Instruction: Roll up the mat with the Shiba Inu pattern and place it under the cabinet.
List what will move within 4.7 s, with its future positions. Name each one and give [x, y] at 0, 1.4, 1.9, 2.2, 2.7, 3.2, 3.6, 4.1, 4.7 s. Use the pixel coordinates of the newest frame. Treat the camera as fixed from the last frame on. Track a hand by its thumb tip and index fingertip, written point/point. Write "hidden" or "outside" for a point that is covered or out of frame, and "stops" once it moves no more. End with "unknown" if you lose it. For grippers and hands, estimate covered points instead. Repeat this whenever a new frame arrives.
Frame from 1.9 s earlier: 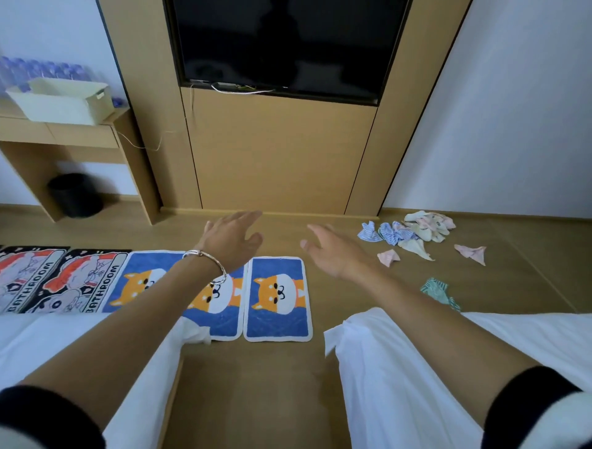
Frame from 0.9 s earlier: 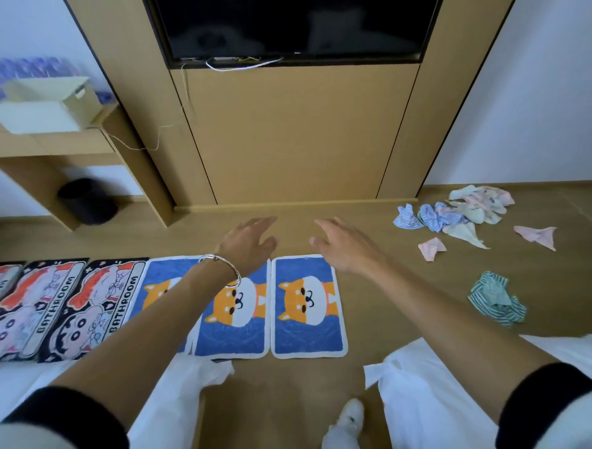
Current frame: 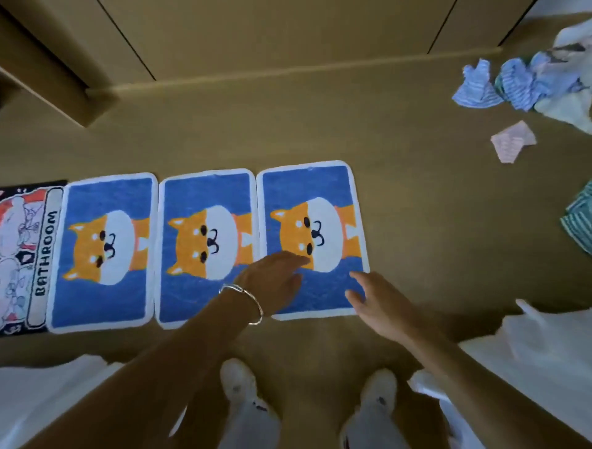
blue Shiba Inu mat: [313, 238] [315, 241] [315, 240] [315, 240] [314, 237] [311, 234] [312, 235] [314, 248] [315, 250]
left hand: [297, 267]/[307, 248] [310, 315]/[306, 305] [309, 318]/[306, 306] [311, 310]/[308, 303] [309, 292]/[312, 284] [308, 290]/[305, 280] [308, 288]/[305, 284] [304, 303]/[304, 298] [305, 310]/[306, 301]
right hand: [345, 284]/[348, 264] [322, 311]/[323, 308] [329, 318]/[326, 305] [326, 299]/[325, 297] [333, 303]/[327, 294] [333, 298]/[327, 287] [334, 292]/[330, 287] [330, 307]/[330, 301] [330, 306]/[327, 303]

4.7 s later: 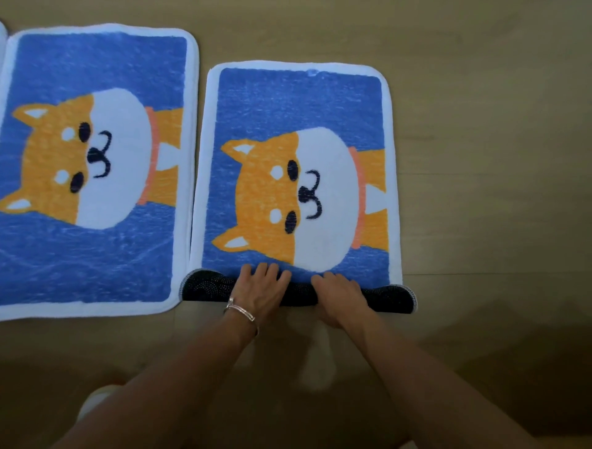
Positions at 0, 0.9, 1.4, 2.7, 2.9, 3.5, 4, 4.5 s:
blue Shiba Inu mat: [301, 193] [301, 194] [299, 197] [299, 203] [299, 202] [300, 201] [300, 204] [301, 210]
left hand: [273, 298]/[276, 280] [287, 288]/[295, 270] [283, 281]/[286, 273] [286, 286]/[289, 269] [283, 284]/[283, 266] [271, 281]/[275, 254] stops
right hand: [322, 293]/[316, 286] [319, 282]/[314, 272] [315, 288]/[310, 275] [318, 287]/[311, 270] [320, 288]/[313, 272] [324, 274]/[320, 263] [325, 272]/[319, 256] [333, 296]/[323, 270]

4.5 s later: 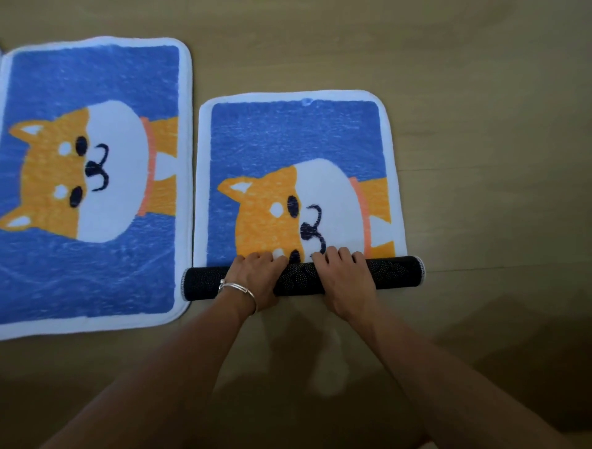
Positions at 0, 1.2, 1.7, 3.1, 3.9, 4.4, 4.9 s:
blue Shiba Inu mat: [302, 213] [301, 221] [301, 219] [302, 227] [304, 238] stops
left hand: [276, 286]/[281, 257] [286, 285]/[298, 248] [292, 278]/[298, 237] [293, 278]/[299, 233] [291, 285]/[305, 254] [292, 279]/[301, 232] [294, 271]/[302, 220]
right hand: [339, 298]/[327, 272] [330, 301]/[320, 262] [317, 275]/[317, 254] [314, 277]/[313, 249] [313, 288]/[309, 244] [317, 282]/[316, 242] [318, 275]/[317, 233]

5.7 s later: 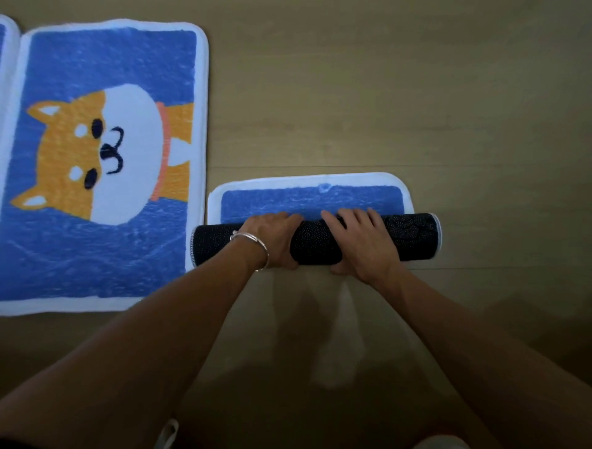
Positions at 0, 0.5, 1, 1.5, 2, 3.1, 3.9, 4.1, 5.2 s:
blue Shiba Inu mat: [314, 232] [314, 237] [314, 254] [314, 254] [314, 253] hidden hidden hidden hidden
left hand: [302, 259]/[302, 222] [301, 255]/[298, 221] [305, 276]/[303, 238] [305, 288]/[308, 214] [310, 283]/[304, 213] unknown
right hand: [333, 269]/[328, 214] [324, 268]/[321, 215] [320, 281]/[323, 248] [318, 283]/[323, 216] [319, 282]/[326, 221] unknown

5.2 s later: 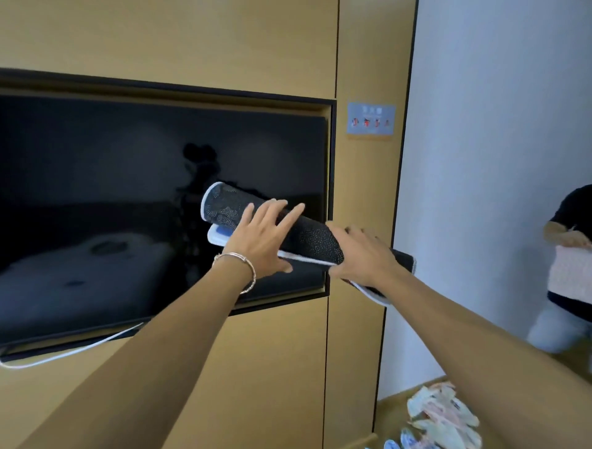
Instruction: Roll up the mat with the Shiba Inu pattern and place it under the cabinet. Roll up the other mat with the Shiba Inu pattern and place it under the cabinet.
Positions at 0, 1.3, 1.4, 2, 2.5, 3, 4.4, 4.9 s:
blue Shiba Inu mat: [307, 241] [332, 434] [330, 448] outside outside stops
left hand: [293, 264]/[299, 200] [328, 440]/[323, 420] outside/[322, 436] outside outside outside/[338, 448] outside unknown
right hand: [330, 270]/[327, 222] [357, 435]/[348, 416] outside/[347, 431] outside outside/[359, 446] outside outside [335, 370]/[333, 378]

